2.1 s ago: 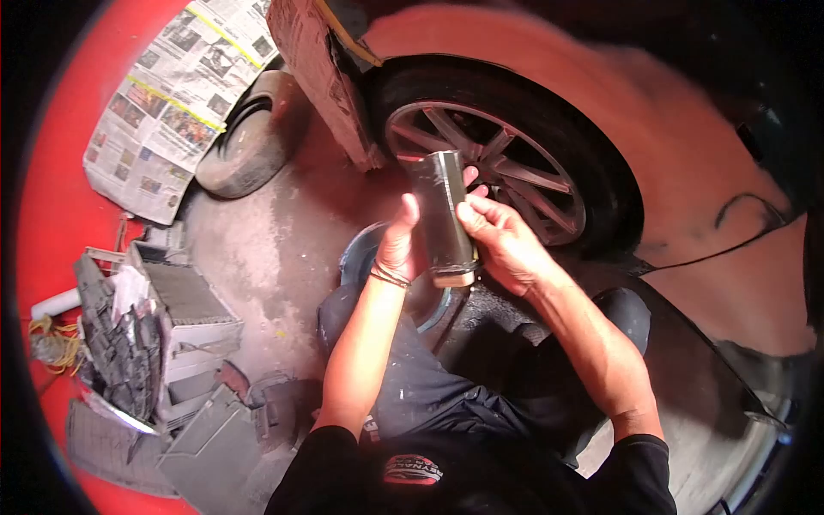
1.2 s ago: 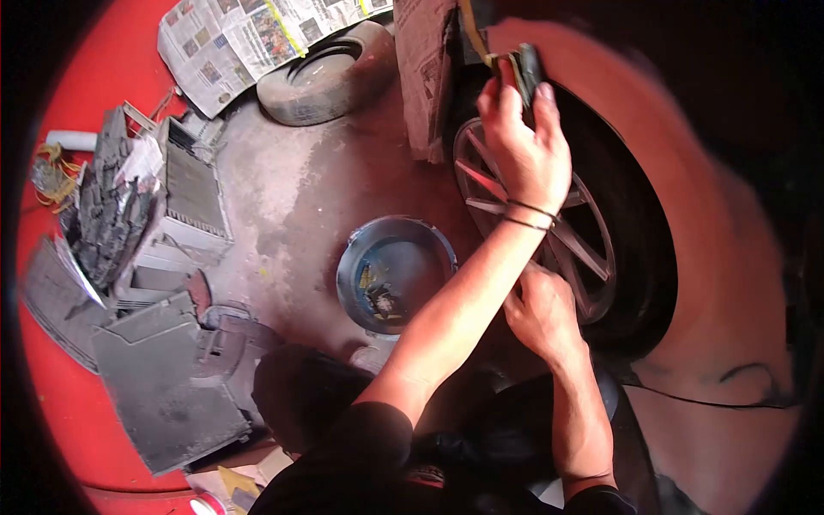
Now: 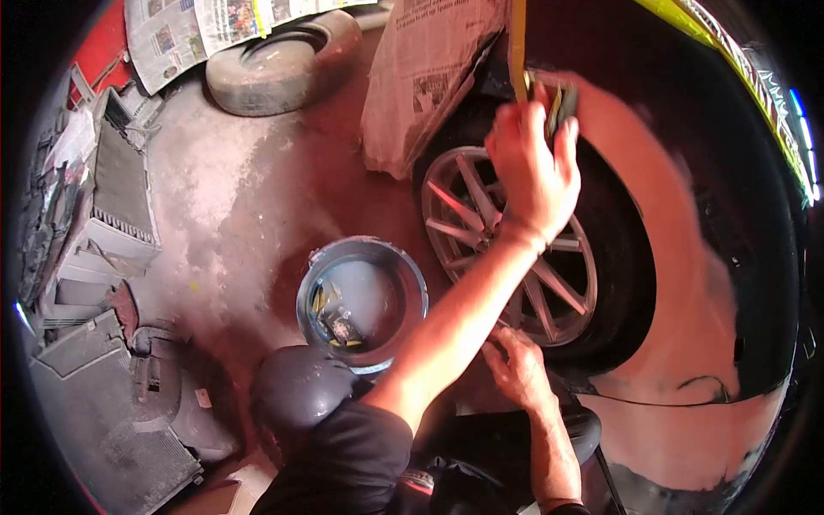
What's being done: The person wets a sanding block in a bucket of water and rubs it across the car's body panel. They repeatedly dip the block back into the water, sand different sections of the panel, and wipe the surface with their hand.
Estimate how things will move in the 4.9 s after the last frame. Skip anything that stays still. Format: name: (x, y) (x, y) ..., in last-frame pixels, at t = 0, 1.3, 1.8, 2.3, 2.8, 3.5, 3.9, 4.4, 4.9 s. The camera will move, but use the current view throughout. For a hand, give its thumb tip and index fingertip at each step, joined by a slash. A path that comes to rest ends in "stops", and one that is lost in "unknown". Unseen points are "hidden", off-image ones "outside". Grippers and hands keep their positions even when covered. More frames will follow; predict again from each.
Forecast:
sanding block wrapped in dark sandpaper: (554, 113) (541, 172) (514, 228) (587, 124) (552, 103) (554, 96) (565, 104) (551, 81) (554, 88)
left hand: (567, 123)/(546, 99) (538, 143)/(524, 102) (472, 203)/(512, 123) (489, 182)/(490, 174) (547, 166)/(539, 154) (549, 158)/(539, 151) stops
right hand: (489, 348)/(488, 330) (576, 301)/(561, 279) (570, 189)/(502, 182) (581, 152)/(554, 107) (563, 130)/(525, 100) (566, 125)/(525, 96) (576, 129)/(540, 103) (556, 105)/(525, 82) (555, 114)/(528, 91)

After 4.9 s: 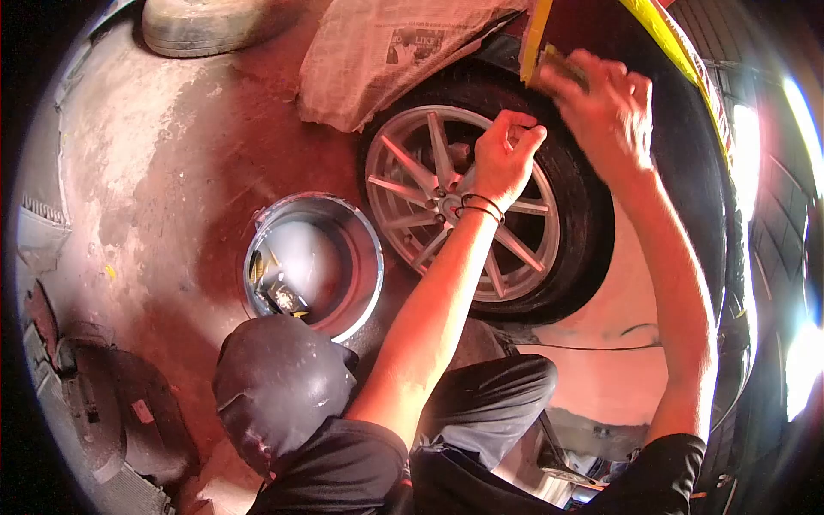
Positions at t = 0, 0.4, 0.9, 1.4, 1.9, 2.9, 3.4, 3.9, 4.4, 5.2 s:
sanding block wrapped in dark sandpaper: (575, 81) (578, 82) (584, 96) (582, 86) (582, 82) (576, 72) (579, 88) (590, 104) (590, 69) (592, 90)
right hand: (568, 101)/(553, 76) (571, 103)/(556, 79) (578, 111)/(564, 86) (581, 106)/(562, 81) (585, 101)/(559, 75) (565, 89)/(548, 65) (574, 105)/(556, 81) (582, 118)/(566, 95) (581, 92)/(560, 77) (583, 113)/(560, 101)

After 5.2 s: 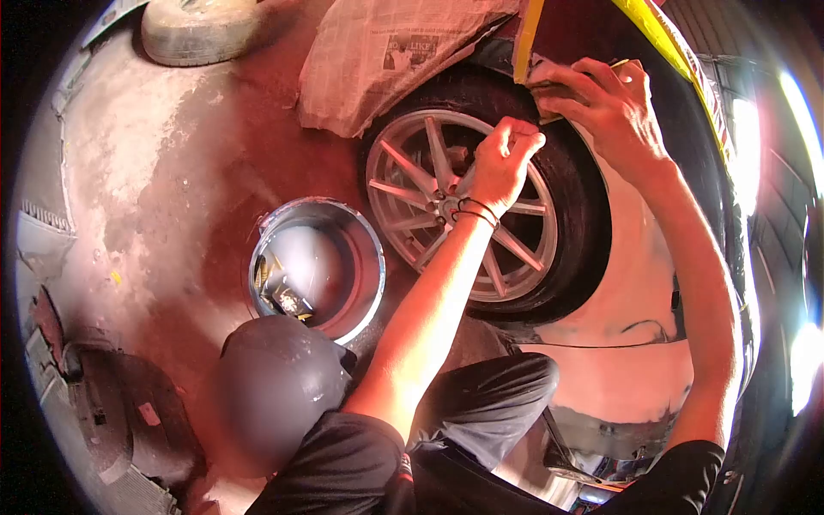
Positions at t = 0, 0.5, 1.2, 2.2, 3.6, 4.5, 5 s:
sanding block wrapped in dark sandpaper: (582, 90) (565, 92) (563, 84) (577, 94) (570, 73) (569, 79) (567, 99)
right hand: (574, 113)/(551, 102) (557, 108)/(535, 82) (560, 97)/(536, 72) (561, 104)/(537, 74) (557, 85)/(541, 59) (557, 92)/(541, 67) (559, 115)/(539, 91)

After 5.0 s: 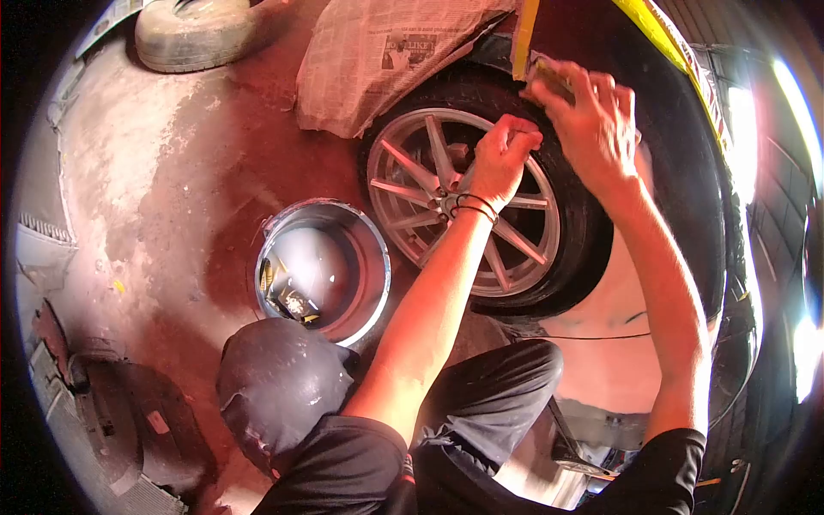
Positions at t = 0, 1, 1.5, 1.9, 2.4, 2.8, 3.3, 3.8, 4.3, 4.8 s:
sanding block wrapped in dark sandpaper: (566, 94) (572, 82) (522, 267) (489, 333) (491, 331) (487, 328) (475, 323) (480, 314) (500, 304) (506, 282)
left hand: (534, 133)/(536, 132) (533, 133)/(536, 131) (545, 95)/(489, 56) (617, 120)/(549, 76) (625, 116)/(557, 59) (588, 105)/(541, 55) (591, 109)/(546, 56) (585, 189)/(576, 134) (325, 267)/(330, 281) (659, 136)/(642, 141)
right hand: (559, 110)/(538, 86) (554, 91)/(535, 66) (511, 284)/(509, 260) (471, 344)/(465, 327) (478, 343)/(470, 330) (474, 338)/(466, 326) (460, 337)/(452, 322) (469, 325)/(461, 314) (490, 315)/(481, 303) (492, 302)/(488, 280)

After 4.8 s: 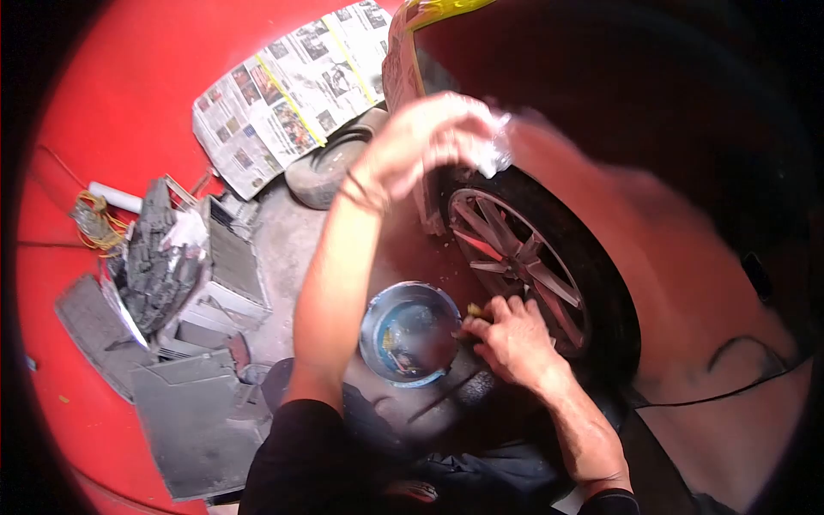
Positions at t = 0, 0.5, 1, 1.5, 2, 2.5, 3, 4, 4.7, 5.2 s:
sanding block wrapped in dark sandpaper: (502, 326) (546, 110) (455, 91) (434, 106) (440, 108) (447, 108) (423, 113) (434, 133) (438, 145) (429, 142)
left hand: (465, 106)/(488, 119) (395, 226)/(395, 234) (402, 231)/(396, 237) (409, 239)/(402, 245) (398, 241)/(393, 244) (396, 246)/(388, 249) (409, 246)/(403, 244) (419, 236)/(414, 237) (409, 239)/(410, 236) (415, 239)/(415, 229)
right hand: (484, 346)/(471, 323) (566, 135)/(525, 114) (477, 107)/(441, 113) (451, 112)/(427, 126) (453, 111)/(426, 125) (458, 122)/(431, 118) (422, 137)/(412, 126) (443, 149)/(419, 142) (442, 160)/(424, 154) (439, 154)/(420, 150)

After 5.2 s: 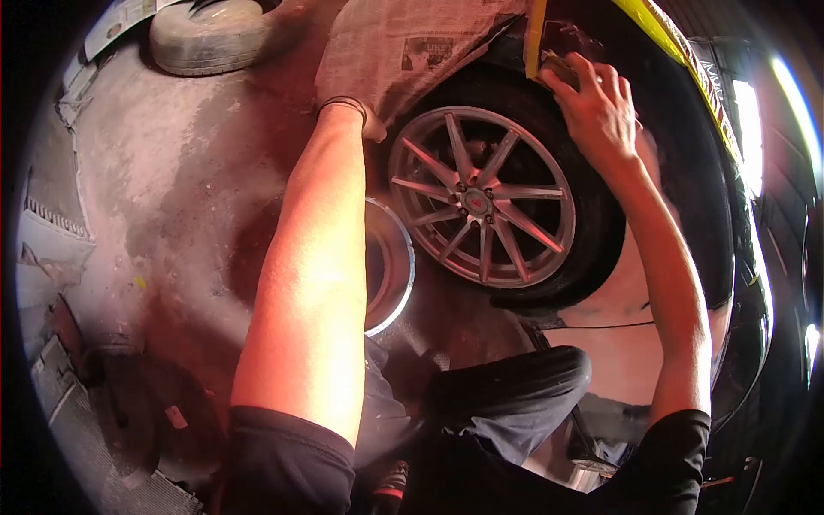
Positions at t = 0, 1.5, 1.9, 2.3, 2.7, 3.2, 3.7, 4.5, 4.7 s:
sanding block wrapped in dark sandpaper: (572, 82) (573, 85) (571, 70) (584, 103) (596, 104) (573, 81) (592, 104) (586, 73) (581, 109)
right hand: (569, 99)/(549, 76) (559, 101)/(547, 74) (559, 87)/(548, 60) (565, 113)/(559, 87) (580, 114)/(571, 87) (561, 90)/(547, 73) (593, 120)/(568, 97) (572, 81)/(551, 60) (575, 115)/(557, 96)

